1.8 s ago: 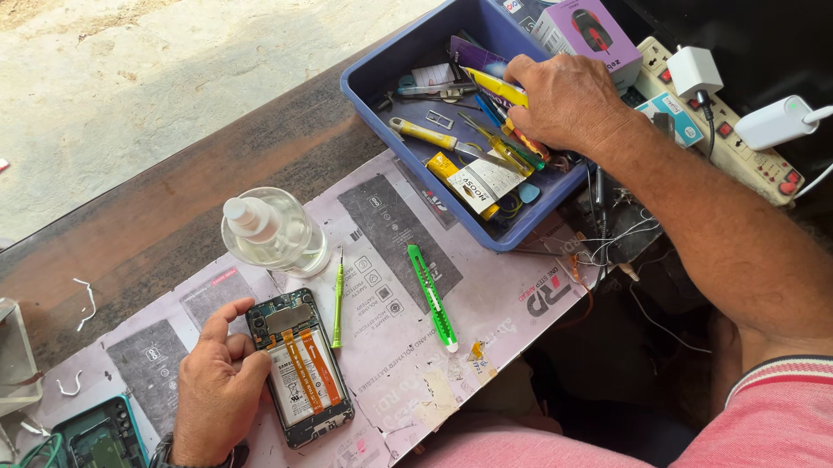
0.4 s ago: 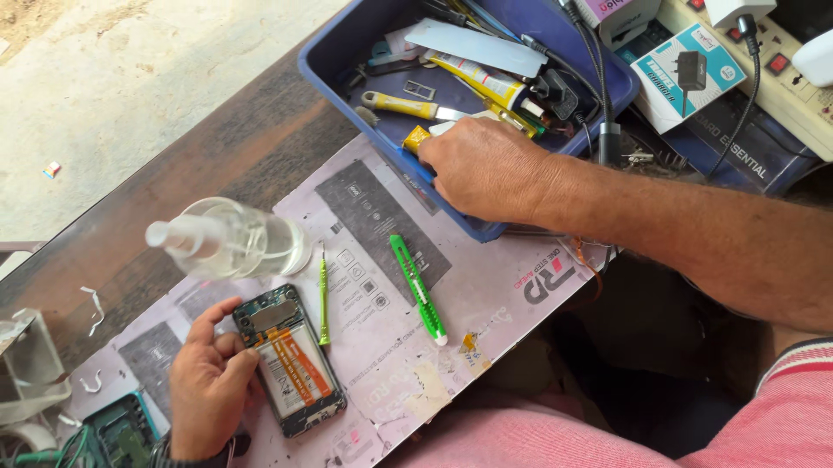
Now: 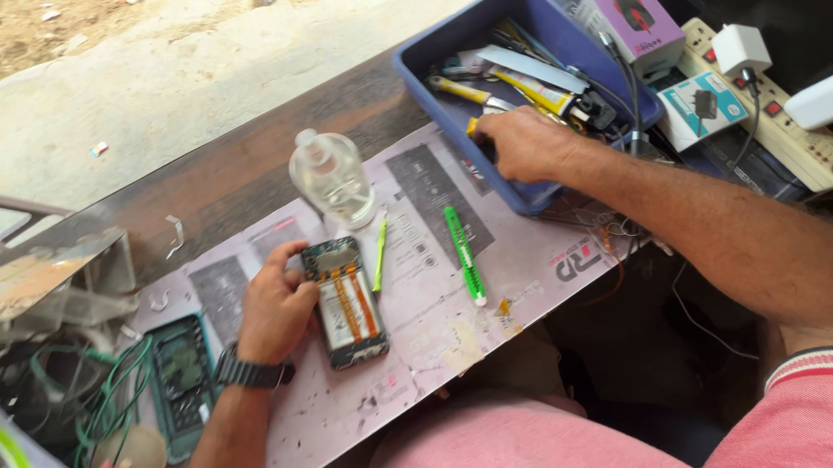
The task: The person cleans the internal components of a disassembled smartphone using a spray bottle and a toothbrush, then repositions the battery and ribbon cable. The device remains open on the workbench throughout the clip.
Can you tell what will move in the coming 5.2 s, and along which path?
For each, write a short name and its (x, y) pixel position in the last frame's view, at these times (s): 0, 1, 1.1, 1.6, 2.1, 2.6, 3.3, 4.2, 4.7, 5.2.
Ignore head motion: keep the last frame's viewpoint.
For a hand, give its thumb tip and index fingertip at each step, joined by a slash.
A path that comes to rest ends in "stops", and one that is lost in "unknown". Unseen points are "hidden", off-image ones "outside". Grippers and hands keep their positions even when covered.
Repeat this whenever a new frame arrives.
opened smartphone with orange ribbon cables: (345, 303) (345, 303) (345, 303) (345, 303) (345, 303) (345, 303) (349, 292) (335, 283) (279, 277) (287, 280)
blue toothbrush: hidden (532, 163) (514, 161) (421, 259) (400, 241) (420, 281) stops
clear spray bottle: (332, 179) (332, 179) (332, 179) (332, 179) (332, 179) (332, 179) (332, 179) (332, 179) (409, 304) (388, 295)
thin lime-green screwdriver: (380, 252) (380, 252) (380, 252) (380, 252) (422, 244) (465, 235) (496, 224) stops
left hand: (311, 285)/(307, 246) (332, 265)/(323, 231) (331, 264)/(323, 231) (323, 271)/(315, 237) (319, 277)/(312, 238) (317, 279)/(310, 242) (334, 288)/(308, 244) (328, 270)/(330, 254) (264, 261)/(285, 232) (275, 263)/(288, 241)
right hand: (491, 165)/(475, 137) (521, 146)/(508, 121) (516, 148)/(502, 118) (452, 261)/(435, 232) (372, 250)/(372, 228) (454, 254)/(461, 225) (374, 254)/(380, 222) (347, 202)/(368, 112) (430, 310)/(373, 230) (366, 338)/(371, 251)

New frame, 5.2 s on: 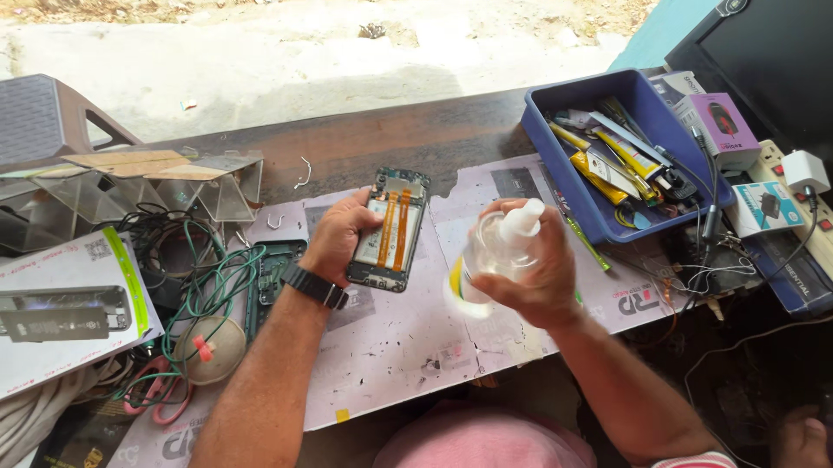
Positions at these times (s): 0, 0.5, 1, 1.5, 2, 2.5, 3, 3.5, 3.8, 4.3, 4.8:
opened smartphone with orange ribbon cables: (389, 230) (385, 228) (390, 231) (399, 246) (396, 250) (398, 255) (400, 260) (399, 262) (399, 265) (403, 266) (408, 268)
blue toothbrush: (513, 262) (513, 262) (513, 262) (513, 262) (513, 262) (513, 262) (513, 262) (513, 262) (513, 262) (513, 262) (496, 250)
clear spray bottle: (496, 257) (490, 256) (487, 261) (475, 262) (485, 281) (484, 275) (487, 259) (493, 259) (489, 156) (450, 156) (450, 156)
left hand: (379, 214)/(396, 199) (370, 214)/(388, 197) (376, 209)/(406, 196) (392, 234)/(419, 210) (393, 253)/(426, 217) (393, 258)/(427, 225) (393, 267)/(427, 233) (393, 268)/(426, 234) (396, 267)/(429, 241) (406, 261)/(429, 241) (406, 261)/(436, 241)
right hand: (475, 283)/(502, 208) (489, 275)/(508, 202) (479, 294)/(500, 206) (458, 285)/(501, 206) (463, 291)/(458, 221) (461, 282)/(465, 215) (466, 262)/(479, 193) (472, 255)/(490, 193) (462, 160)/(526, 95) (497, 248)/(521, 236) (498, 267)/(497, 249)

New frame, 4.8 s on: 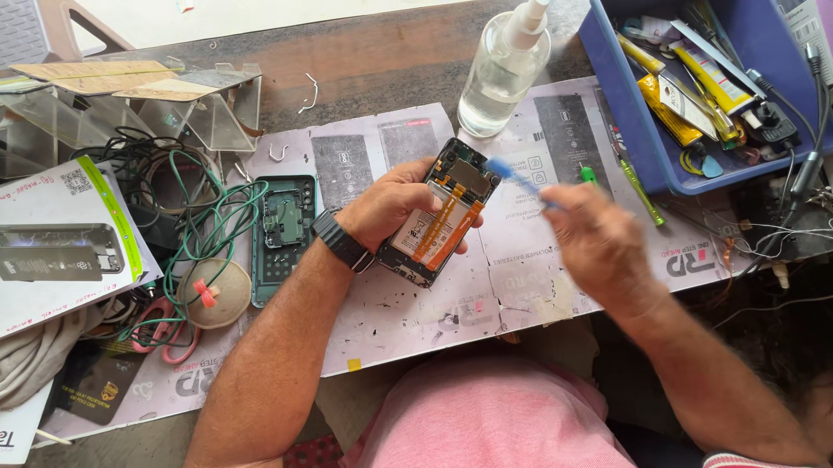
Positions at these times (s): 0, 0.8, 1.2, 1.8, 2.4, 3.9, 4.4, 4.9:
opened smartphone with orange ribbon cables: (439, 213) (445, 217) (446, 218) (441, 233) (436, 253) (431, 271) stops
blue toothbrush: (544, 198) (513, 215) (521, 216) (514, 202) (507, 209) (576, 176) (554, 128) (528, 127)
left hand: (435, 204)/(471, 181) (442, 203)/(472, 185) (449, 201)/(474, 187) (446, 212)/(442, 201) (423, 210)/(419, 209) (468, 88)/(443, 52) (527, 22)/(509, 13) (505, 2)/(518, 10)
right hand: (542, 216)/(544, 195) (526, 230)/(519, 211) (527, 230)/(521, 210) (523, 222)/(514, 201) (516, 232)/(504, 215) (570, 190)/(577, 152) (547, 139)/(557, 100) (526, 134)/(524, 98)

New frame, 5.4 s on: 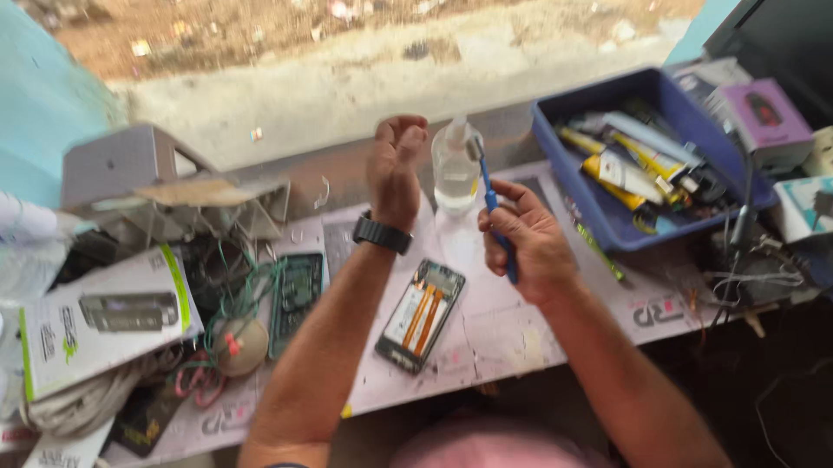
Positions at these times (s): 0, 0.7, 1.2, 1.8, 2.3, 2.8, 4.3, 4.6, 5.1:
opened smartphone with orange ribbon cables: (420, 316) (420, 316) (423, 315) (435, 314) (435, 322) (438, 323) (438, 330) stops
blue toothbrush: (492, 205) (458, 272) (466, 244) (479, 235) (488, 281) (481, 276) stops
left hand: (416, 126)/(421, 116) (402, 325)/(389, 305) (408, 378)/(378, 315) (428, 289)/(428, 262) (431, 286)/(433, 273) (428, 295)/(434, 275) (432, 286)/(438, 286) stops
right hand: (497, 211)/(489, 185) (459, 285)/(455, 259) (447, 281)/(448, 248) (458, 275)/(463, 243) (500, 289)/(489, 271) (496, 277)/(474, 267) (493, 290)/(478, 271) (492, 289)/(478, 269) (497, 285)/(479, 269)

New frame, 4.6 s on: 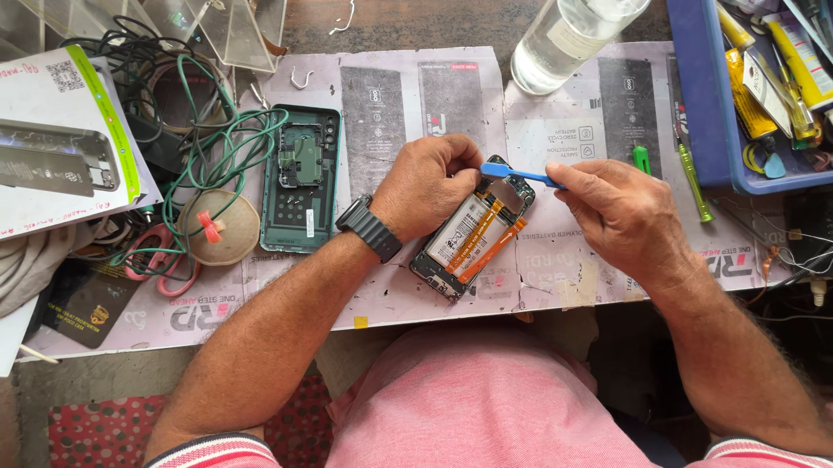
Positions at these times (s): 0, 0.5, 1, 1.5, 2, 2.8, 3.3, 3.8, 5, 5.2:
blue toothbrush: (551, 181) (552, 179) (548, 183) (562, 170) (551, 181) (548, 180) (526, 180) (525, 174) (557, 187) (558, 187)
right hand: (557, 196)/(552, 167) (566, 191)/(555, 168) (570, 185)/(556, 174) (568, 179)/(566, 159) (566, 191)/(556, 173) (551, 191)/(547, 167) (515, 187)/(517, 154) (503, 183)/(506, 155) (574, 187)/(571, 184) (576, 185)/(573, 180)

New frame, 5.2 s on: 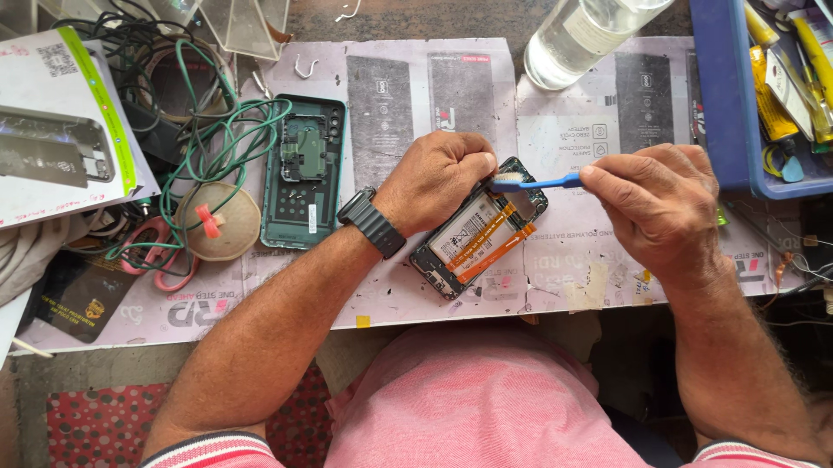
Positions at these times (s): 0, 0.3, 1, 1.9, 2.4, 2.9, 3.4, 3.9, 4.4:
opened smartphone with orange ribbon cables: (478, 229) (477, 227) (478, 233) (485, 230) (483, 222) (479, 216) (475, 217) (477, 214) (479, 209)
blue toothbrush: (570, 181) (578, 185) (585, 173) (593, 188) (586, 195) (573, 188) (570, 187) (573, 198) (598, 203)
left hand: (490, 163)/(495, 180) (481, 185)/(489, 177) (479, 185)/(488, 178) (487, 180)/(485, 148) (481, 167)/(482, 134) (472, 167)/(478, 133) (483, 178)/(478, 140) stops
right hand: (589, 179)/(587, 174) (592, 191)/(594, 175) (589, 188)/(593, 170) (605, 207)/(609, 184) (600, 213)/(604, 188) (581, 199)/(587, 180) (579, 202)/(584, 179) (583, 212)/(589, 191) (609, 215)/(615, 194)

